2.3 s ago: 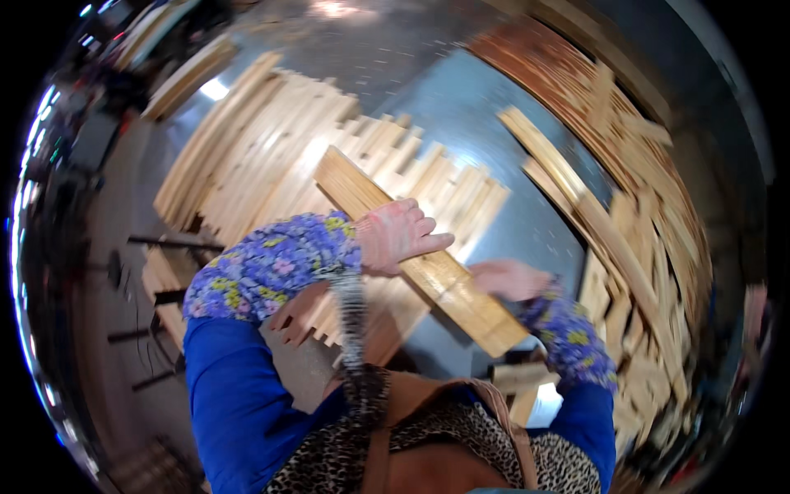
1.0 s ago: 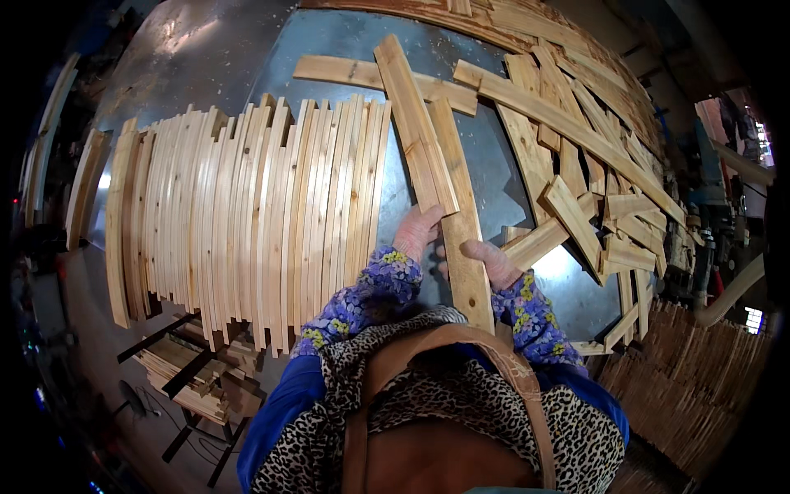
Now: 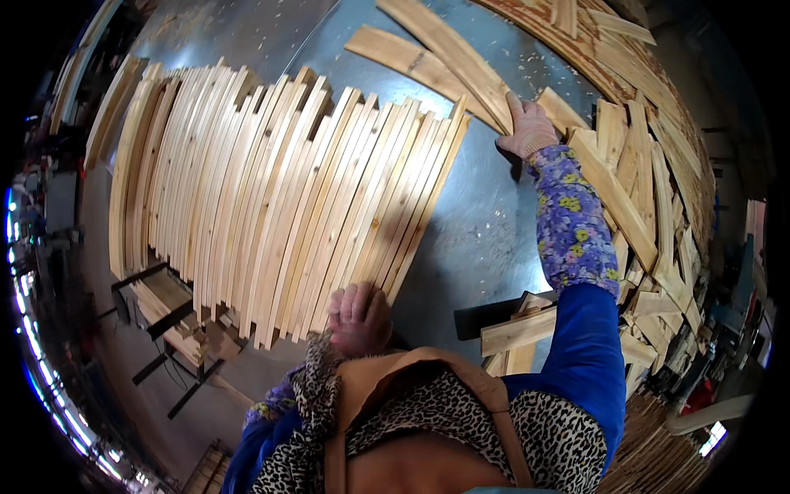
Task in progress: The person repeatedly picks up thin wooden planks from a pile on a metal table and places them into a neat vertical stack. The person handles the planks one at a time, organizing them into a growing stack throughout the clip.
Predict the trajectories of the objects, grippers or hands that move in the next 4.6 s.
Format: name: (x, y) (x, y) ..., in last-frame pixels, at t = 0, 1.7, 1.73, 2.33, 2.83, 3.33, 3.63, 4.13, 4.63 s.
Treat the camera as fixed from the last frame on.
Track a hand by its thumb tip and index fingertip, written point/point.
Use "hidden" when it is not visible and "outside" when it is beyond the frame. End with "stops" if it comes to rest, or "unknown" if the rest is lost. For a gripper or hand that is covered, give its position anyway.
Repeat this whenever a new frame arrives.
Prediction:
bundle of wooden planks: (339, 210) (378, 215) (378, 213) (365, 121) (380, 85) (314, 224) (304, 227) (303, 212) (308, 221)
left hand: (382, 316)/(378, 311) (250, 207)/(280, 201) (251, 204)/(282, 200) (256, 161)/(278, 148) (174, 88)/(200, 71) (221, 190)/(229, 175) (217, 206)/(228, 192) (220, 195)/(224, 179) (221, 189)/(218, 171)
right hand: (503, 137)/(515, 96) (509, 178)/(490, 173) (509, 180)/(489, 173) (441, 158)/(423, 149) (423, 155)/(423, 151) (446, 253)/(441, 245) (433, 260)/(430, 244) (403, 268)/(419, 251) (418, 265)/(414, 244)

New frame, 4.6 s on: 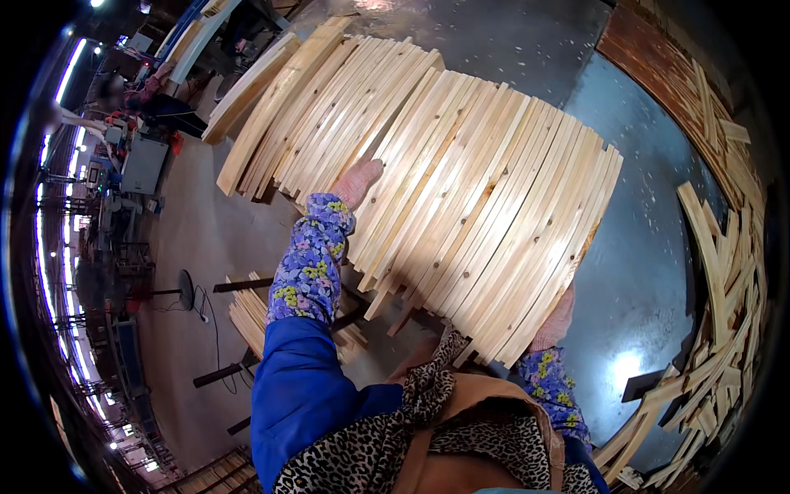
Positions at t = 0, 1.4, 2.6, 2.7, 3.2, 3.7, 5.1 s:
bundle of wooden planks: (481, 216) (379, 120) stops
light brown plank: hidden hidden (485, 235) (506, 215) (506, 215) hidden hidden
wide plank with gray mark: hidden (563, 263) (578, 278) (587, 289) (549, 211) (438, 128) (355, 131)
reddish wooden plank: hidden hidden hidden hidden (590, 289) hidden (494, 224)
narrow tan plank: hidden (615, 468) (615, 468) (615, 468) (615, 468) (615, 468) (629, 394)
left hand: (380, 162)/(370, 151) (482, 259)/(482, 231) (457, 248)/(459, 221) (511, 257)/(532, 231) (501, 247)/(501, 199) (427, 189)/(413, 133) (479, 252)/(472, 236)
right hand: (571, 290)/(565, 272) (557, 283)/(551, 280) (572, 313)/(568, 284) (583, 325)/(577, 288) (573, 320)/(576, 309) (543, 316)/(560, 300) (582, 412)/(616, 398)

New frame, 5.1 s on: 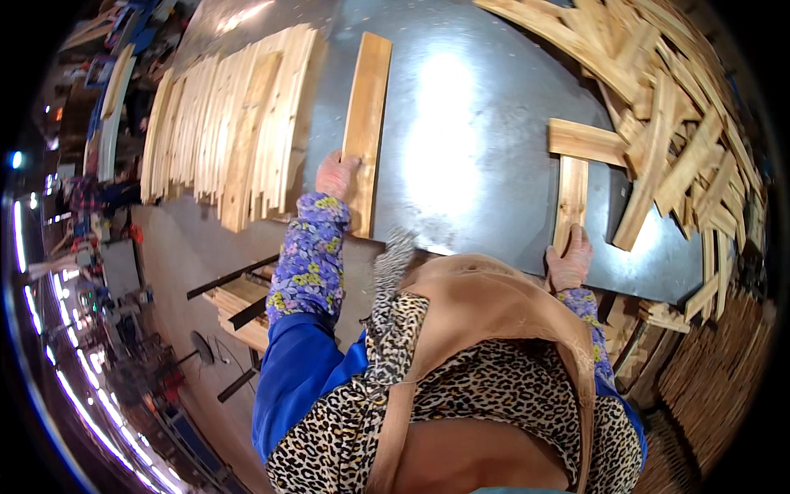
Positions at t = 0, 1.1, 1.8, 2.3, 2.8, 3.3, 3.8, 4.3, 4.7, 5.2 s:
reddish wooden plank: (365, 133) (369, 76) (333, 98) (312, 127) (312, 127) (312, 127) (300, 128) (287, 125) hidden hidden
streaked wooden plank: hidden hidden (651, 147) (580, 84) (487, 101) (427, 102) (385, 89) (385, 89) (385, 89) (380, 96)
thin pale plank: hidden hidden hidden hidden hidden (607, 102) (431, 122) (351, 126) (309, 139) (306, 136)
left hand: (360, 156)/(356, 151) (353, 83)/(375, 90) (334, 138)/(322, 137) (432, 146)/(424, 134) (456, 115)/(487, 137) (405, 105)/(447, 118) (324, 181)/(328, 158) (301, 154)/(301, 158) (238, 186)/(236, 176) (346, 158)/(348, 145)
right hand: (548, 249)/(574, 222) (436, 159)/(432, 166) (544, 132)/(564, 110) (560, 136)/(593, 138) (650, 140)/(661, 132) (608, 158)/(628, 133) (413, 74)/(452, 82) (328, 84)/(364, 86) (302, 123)/(316, 133) (383, 119)/(415, 101)

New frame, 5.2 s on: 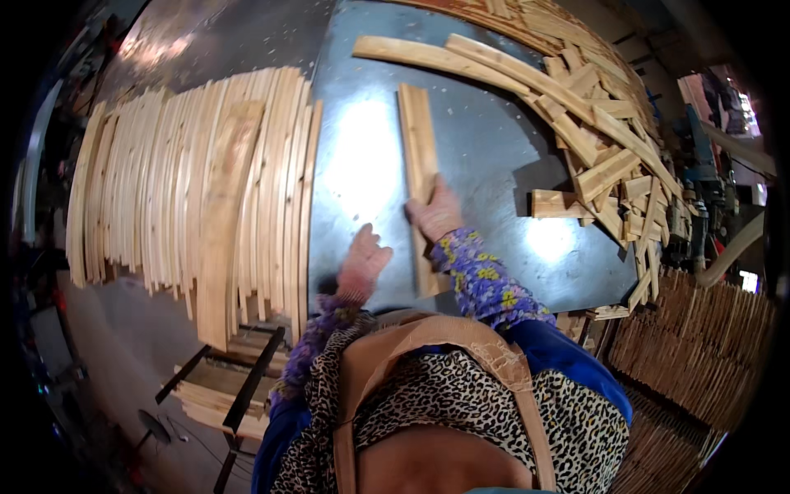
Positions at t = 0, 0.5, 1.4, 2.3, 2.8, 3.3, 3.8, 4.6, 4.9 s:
streaked wooden plank: (422, 185) (375, 161) (353, 145) (615, 344) (594, 316) (601, 325) hidden hidden hidden
smooth wooden plank: hidden hidden hidden (584, 149) (585, 143) (595, 157) (582, 212) (332, 202) (325, 195)
honey-colored plank: hidden hidden hidden hidden hidden hidden (546, 149) (468, 126) (472, 169)
left hand: (377, 250)/(366, 231) (361, 232)/(381, 240) (303, 175)/(376, 171) (555, 168)/(536, 142) (558, 184)/(544, 156) (573, 208)/(565, 180) (548, 263)/(526, 255) (326, 301)/(299, 281) (333, 288)/(299, 279)
right hand: (411, 205)/(433, 182) (498, 76)/(513, 60) (348, 210)/(335, 197) (598, 344)/(598, 344) (580, 321)/(575, 323) (582, 327)/(576, 325) (571, 309)/(567, 313) (483, 124)/(480, 127) (452, 172)/(453, 173)

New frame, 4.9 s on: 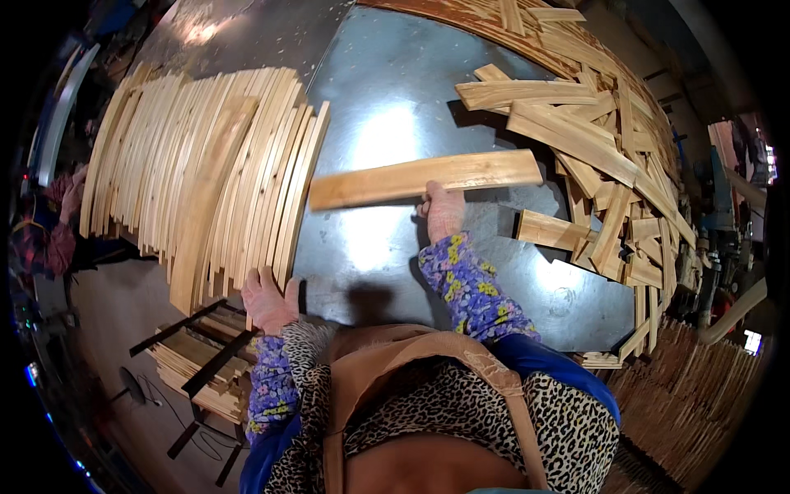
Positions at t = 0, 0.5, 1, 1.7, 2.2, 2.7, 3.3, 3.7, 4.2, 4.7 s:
honey-colored plank: (426, 177) (378, 166) (378, 166) hidden hidden hidden hidden hidden hidden hidden
pale wooden plank: (574, 138) (574, 138) (458, 156) (316, 205) stops
broad wooden plank: hidden hidden (553, 110) (485, 133) (470, 209) (571, 216) (630, 227) hidden hidden hidden
short pale plank: hidden hidden hidden (536, 164) (402, 321) (470, 304) (518, 377) (544, 359) hidden hidden
tan wooden plank: (568, 235) (568, 235) (568, 235) (568, 235) (568, 235) (568, 235) (427, 193) (403, 203) (501, 293) (371, 209)
left hand: (296, 280)/(266, 266) (283, 298)/(258, 264) (421, 216)/(410, 201) (299, 264)/(274, 242) (308, 256)/(287, 233) (420, 316)/(417, 292) (356, 219)/(351, 205) (346, 231)/(341, 216) (458, 321)/(437, 307) (367, 253)/(354, 245)
right hand: (429, 183)/(431, 184) (359, 226)/(353, 198) (450, 136)/(457, 125) (501, 153)/(503, 121) (472, 221)/(492, 214) (588, 239)/(594, 230) (520, 365)/(520, 368) (532, 354)/(530, 356) (529, 344)/(525, 345) (473, 304)/(470, 293)

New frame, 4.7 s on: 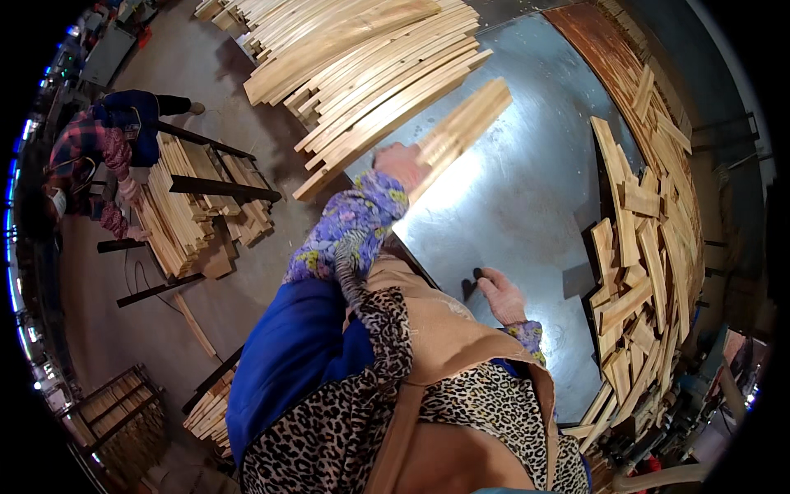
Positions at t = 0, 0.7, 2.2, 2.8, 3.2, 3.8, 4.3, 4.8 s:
tan wooden plank: (451, 138) (423, 113) hidden hidden hidden hidden hidden hidden
brown wooden plank: hidden hidden (505, 190) (509, 151) (507, 129) (420, 101) hidden hidden
yellowish wooden plank: hidden hidden (518, 204) (485, 216) (471, 125) hidden hidden hidden
pinkish wooden plank: hidden hidden hidden hidden hidden (656, 153) (649, 142) (587, 163)
cream wooden plank: hidden hidden (669, 282) (669, 282) (669, 282) (669, 282) (669, 282) (679, 255)
left hand: (423, 170)/(414, 158) (368, 148)/(377, 115) (481, 189)/(468, 192) (507, 139)/(504, 154) (487, 153)/(472, 140) (368, 147)/(379, 113) (485, 147)/(480, 123) (576, 180)/(575, 183)
right hand: (482, 280)/(483, 271) (622, 195)/(630, 207) (498, 235)/(527, 231) (507, 172)/(499, 171) (469, 167)/(457, 170) (522, 182)/(535, 177) (646, 196)/(660, 196) (664, 278)/(683, 289)

